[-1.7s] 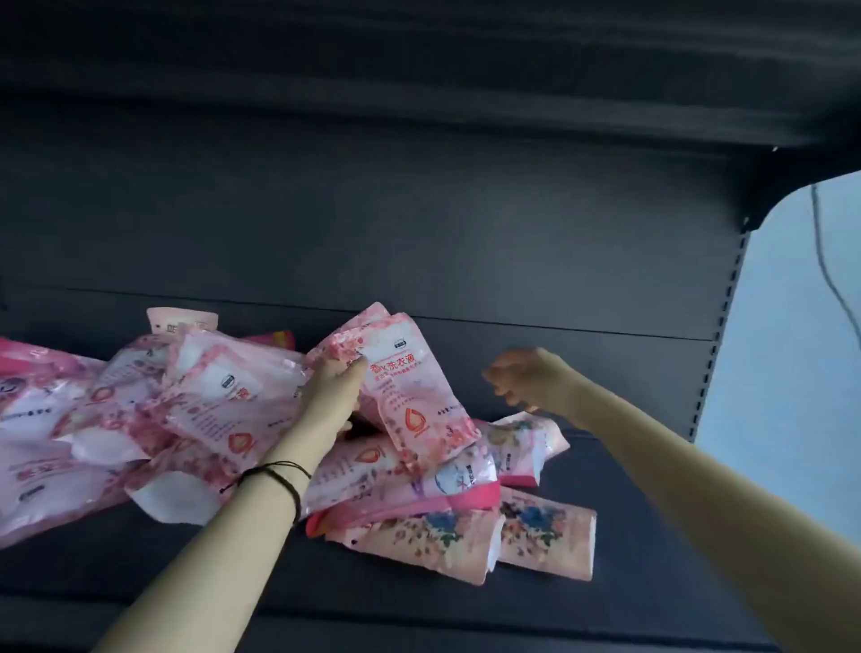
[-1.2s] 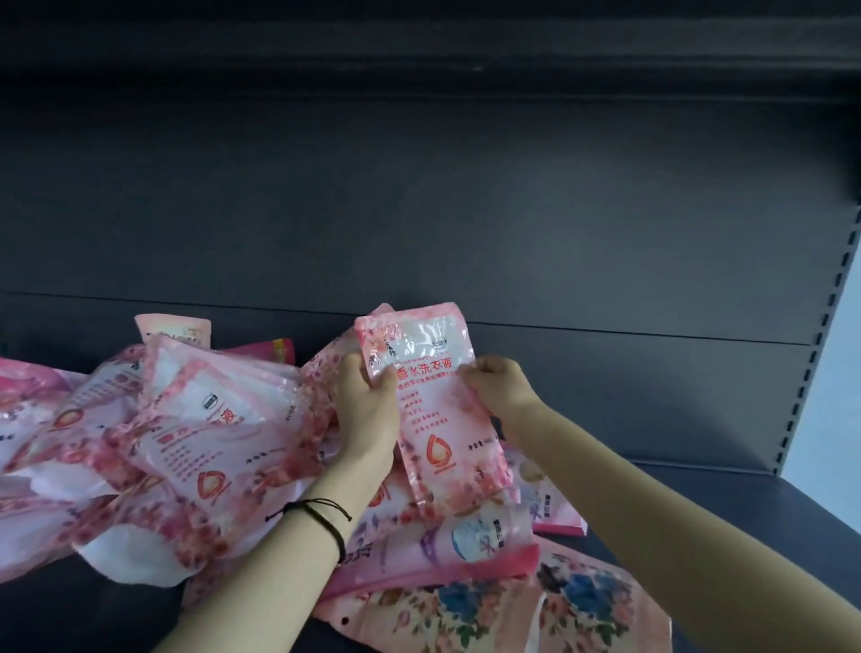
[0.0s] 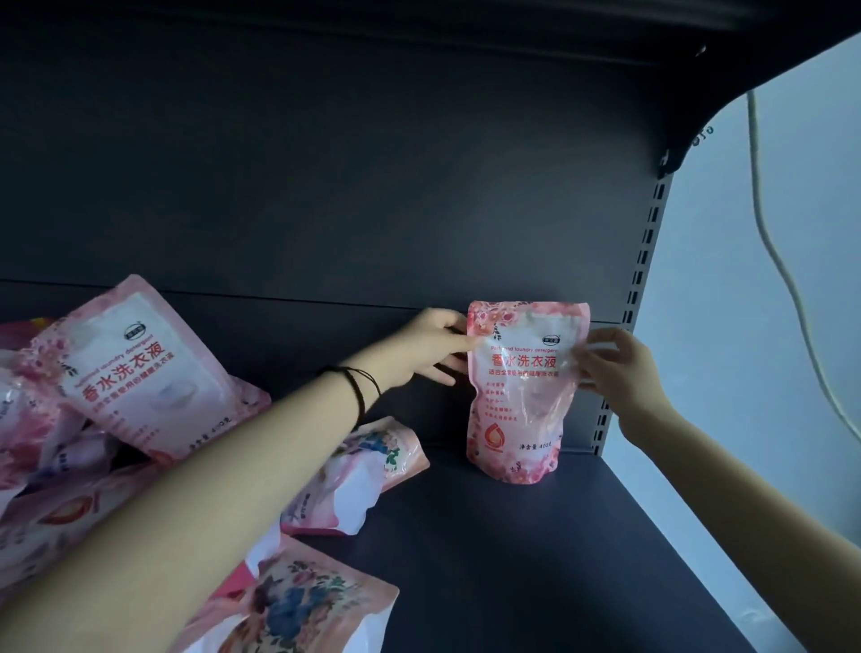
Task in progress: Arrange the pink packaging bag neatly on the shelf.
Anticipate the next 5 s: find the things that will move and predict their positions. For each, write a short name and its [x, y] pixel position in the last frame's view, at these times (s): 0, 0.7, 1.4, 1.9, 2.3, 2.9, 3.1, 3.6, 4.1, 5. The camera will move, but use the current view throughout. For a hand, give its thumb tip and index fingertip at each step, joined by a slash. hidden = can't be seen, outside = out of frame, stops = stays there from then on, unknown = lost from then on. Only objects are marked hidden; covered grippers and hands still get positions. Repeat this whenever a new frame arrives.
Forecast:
light pink floral detergent pouch: [522, 390] [525, 309] stops
light pink floral detergent pouch: [141, 374] [200, 400] [189, 379] [202, 379] [373, 342] [532, 426] [524, 427] [491, 421] stops
magenta baby detergent pouch: [242, 565] [242, 565] [242, 565] [242, 565] [242, 565] [242, 565] [242, 565] [242, 565] [193, 553] [295, 479]
left hand: [481, 340]/[477, 339] [168, 348]/[140, 341] [46, 331]/[34, 313] [141, 315]/[145, 316] [328, 255]/[331, 265] [494, 346]/[488, 345] [484, 349]/[474, 347] [326, 442]/[318, 427] [60, 567]/[105, 513] [167, 458]/[149, 553]
right hand: [577, 351]/[581, 346] [293, 355]/[288, 333] [184, 277]/[173, 302] [228, 322]/[219, 347] [421, 282]/[412, 297] [579, 371]/[576, 380] [587, 340]/[580, 330] [440, 401]/[432, 369] [125, 573]/[151, 510] [277, 425]/[307, 442]

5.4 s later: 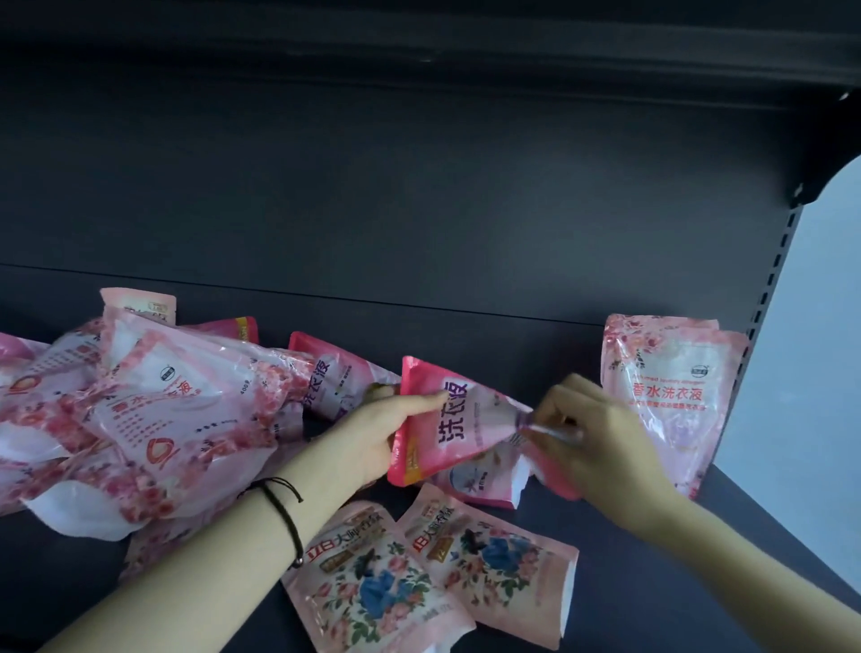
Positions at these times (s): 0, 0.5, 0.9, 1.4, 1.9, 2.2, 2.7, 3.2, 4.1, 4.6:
magenta baby detergent pouch: [464, 428] [498, 449] [528, 439] [647, 436] [673, 455] [671, 455] [680, 458] [699, 472] stops
magenta baby detergent pouch: [484, 478] [484, 478] [484, 478] [484, 478] [484, 478] [484, 478] [484, 478] [484, 478] [451, 459] [444, 397]
left hand: [455, 403]/[441, 394] [489, 393]/[491, 384] [487, 394]/[478, 379] [630, 378]/[630, 377] [660, 437]/[656, 421] [639, 438]/[642, 428] [598, 431]/[584, 436] [439, 431]/[413, 423] [399, 411]/[389, 406] [396, 360]/[374, 349]
right hand: [523, 437]/[541, 437] [514, 410]/[510, 398] [554, 401]/[547, 421] [712, 415]/[694, 423] [750, 436]/[722, 440] [754, 434]/[727, 442] [766, 414]/[779, 403] [582, 430]/[566, 397] [426, 413]/[429, 421] [463, 342]/[458, 352]

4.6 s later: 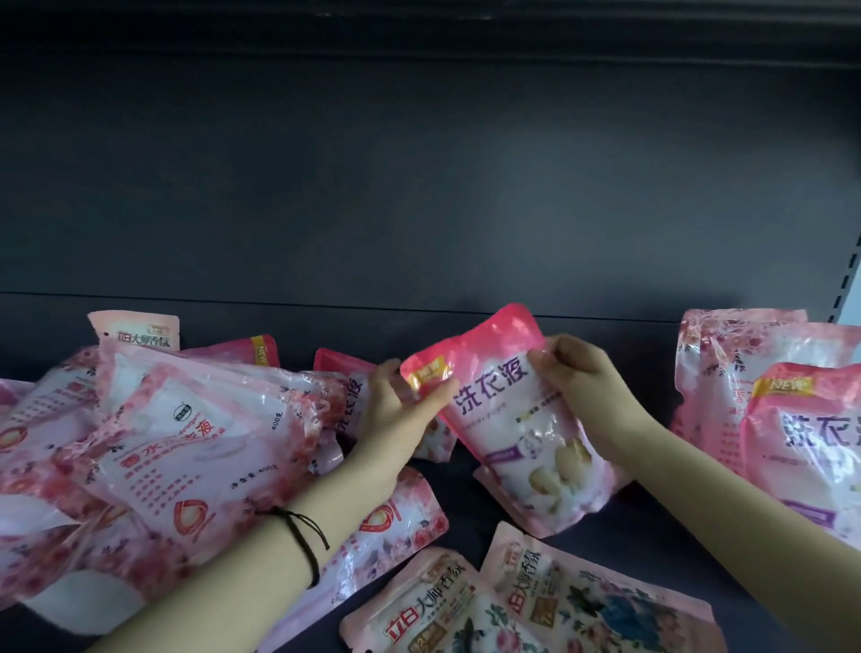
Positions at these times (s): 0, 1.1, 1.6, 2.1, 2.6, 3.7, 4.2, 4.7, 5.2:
magenta baby detergent pouch: [518, 420] outside outside outside stops
small peach floral pouch: [599, 599] [599, 599] [599, 599] [599, 599] [599, 599] [609, 501] outside outside outside
left hand: [456, 380]/[421, 366] [806, 346]/[804, 373] outside/[838, 463] [741, 496]/[672, 486] [454, 555]/[412, 542] [576, 462]/[585, 462] outside outside/[831, 499] outside
right hand: [530, 353]/[524, 365] outside outside outside [555, 535]/[548, 519] [675, 449]/[665, 471] outside outside outside

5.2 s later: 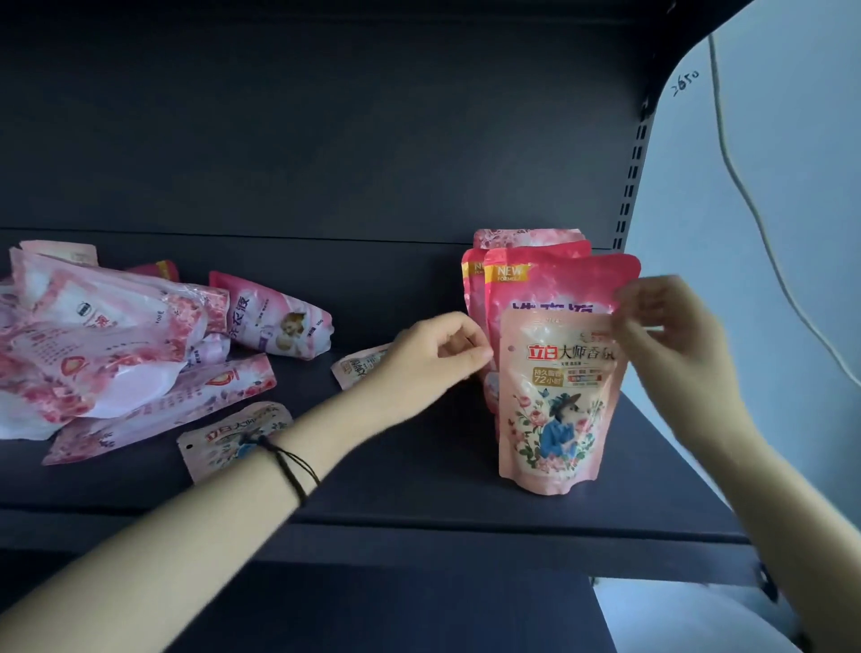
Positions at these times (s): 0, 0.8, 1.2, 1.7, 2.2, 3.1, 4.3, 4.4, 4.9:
small peach floral pouch: [557, 401] [548, 377] stops
magenta baby detergent pouch: [272, 320] [272, 320] [269, 323] [279, 299] [322, 272] [357, 297] [343, 248] stops
small peach floral pouch: [361, 366] [361, 366] [361, 366] [361, 366] [361, 366] [361, 366] [361, 366] [361, 366] [384, 336]
left hand: [491, 355]/[490, 356] [235, 302]/[243, 293] [224, 279]/[226, 269] [231, 259]/[226, 232] [301, 257]/[298, 246] [339, 274]/[335, 258] [331, 391]/[341, 373] [328, 387]/[335, 376] [309, 286]/[312, 271]
right hand: [619, 319]/[611, 306] [295, 304]/[293, 298] [260, 285]/[264, 276] [307, 272]/[295, 276] [360, 256]/[354, 267] [402, 286]/[390, 292] [396, 376]/[361, 378] [391, 381]/[362, 386] [363, 299]/[363, 296]

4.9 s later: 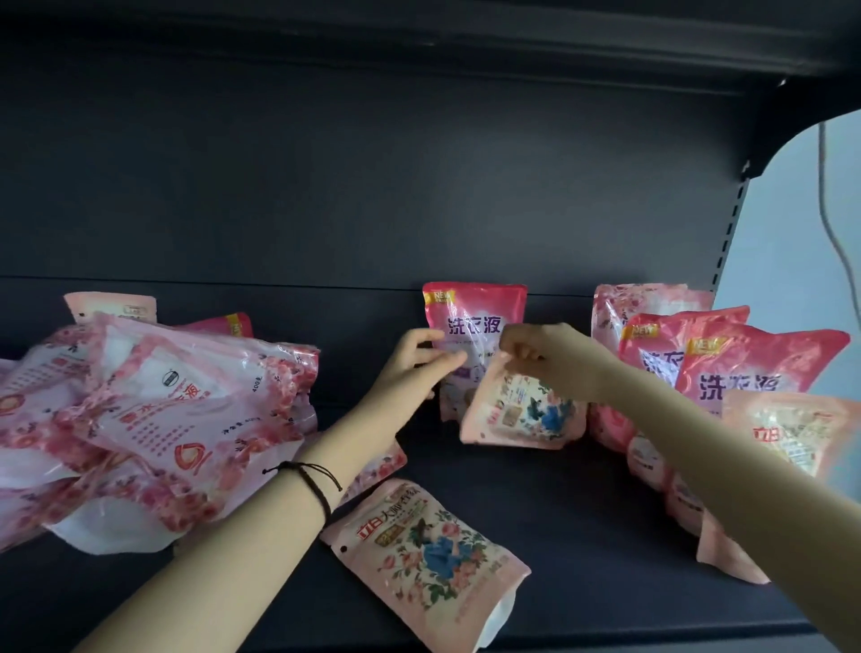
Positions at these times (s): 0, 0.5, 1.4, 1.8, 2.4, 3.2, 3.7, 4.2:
small peach floral pouch: [525, 401] [485, 378] [469, 373] [469, 373] [469, 373] [469, 373] hidden hidden
light pink floral detergent pouch: [188, 438] [188, 438] [188, 438] [188, 438] [187, 424] [291, 359] [506, 396] [484, 396]
left hand: [462, 353]/[451, 334] [446, 349]/[450, 346] [260, 360]/[272, 348] [90, 382]/[53, 380] [97, 363]/[90, 378] [238, 288]/[261, 296] [473, 323]/[487, 338] [448, 342]/[447, 352]
right hand: [505, 363]/[512, 361] [520, 332]/[527, 339] [339, 347]/[327, 330] [179, 360]/[151, 335] [167, 299]/[167, 308] [326, 292]/[314, 301] [547, 341]/[526, 348] [534, 348]/[551, 324]

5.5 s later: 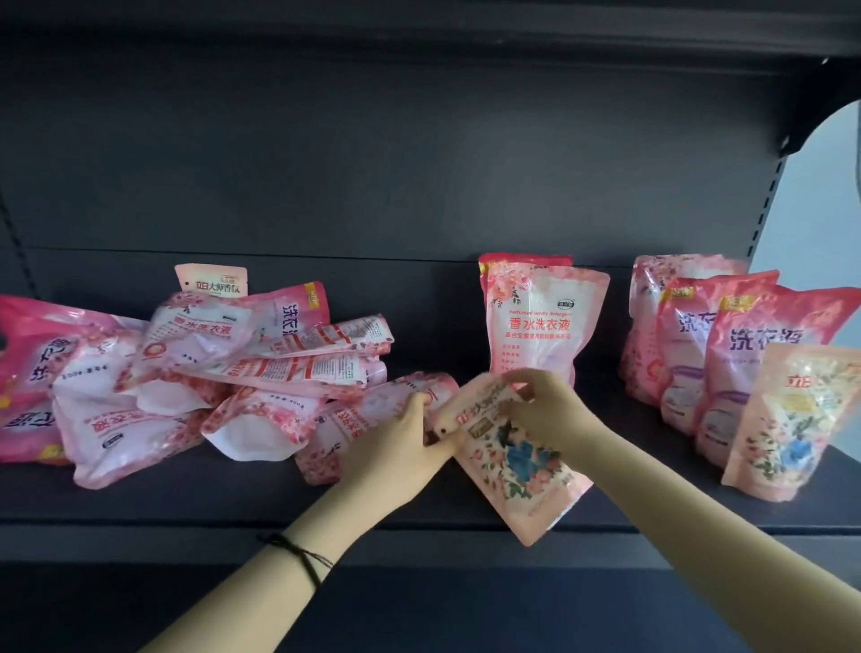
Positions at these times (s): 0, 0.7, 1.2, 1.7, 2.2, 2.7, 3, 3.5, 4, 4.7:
small peach floral pouch: [511, 455] [556, 386] [555, 371] stops
light pink floral detergent pouch: [316, 339] [316, 339] [316, 339] [276, 337] [299, 303] [293, 255] [346, 247] [543, 369] [591, 392] [566, 401]
left hand: [467, 432]/[437, 406] [525, 363]/[524, 364] [400, 354]/[388, 340] [256, 348]/[254, 333] [229, 268]/[246, 272] [269, 241]/[276, 241] [311, 222]/[316, 226] [497, 322]/[506, 326] [557, 330]/[544, 326] [314, 340]/[309, 329]
right hand: [499, 402]/[498, 374] [580, 364]/[596, 354] [465, 316]/[458, 301] [303, 346]/[293, 323] [329, 273]/[335, 291] [344, 221]/[328, 232] [403, 214]/[393, 238] [597, 321]/[581, 342] [668, 296]/[675, 282] [377, 343]/[363, 328]

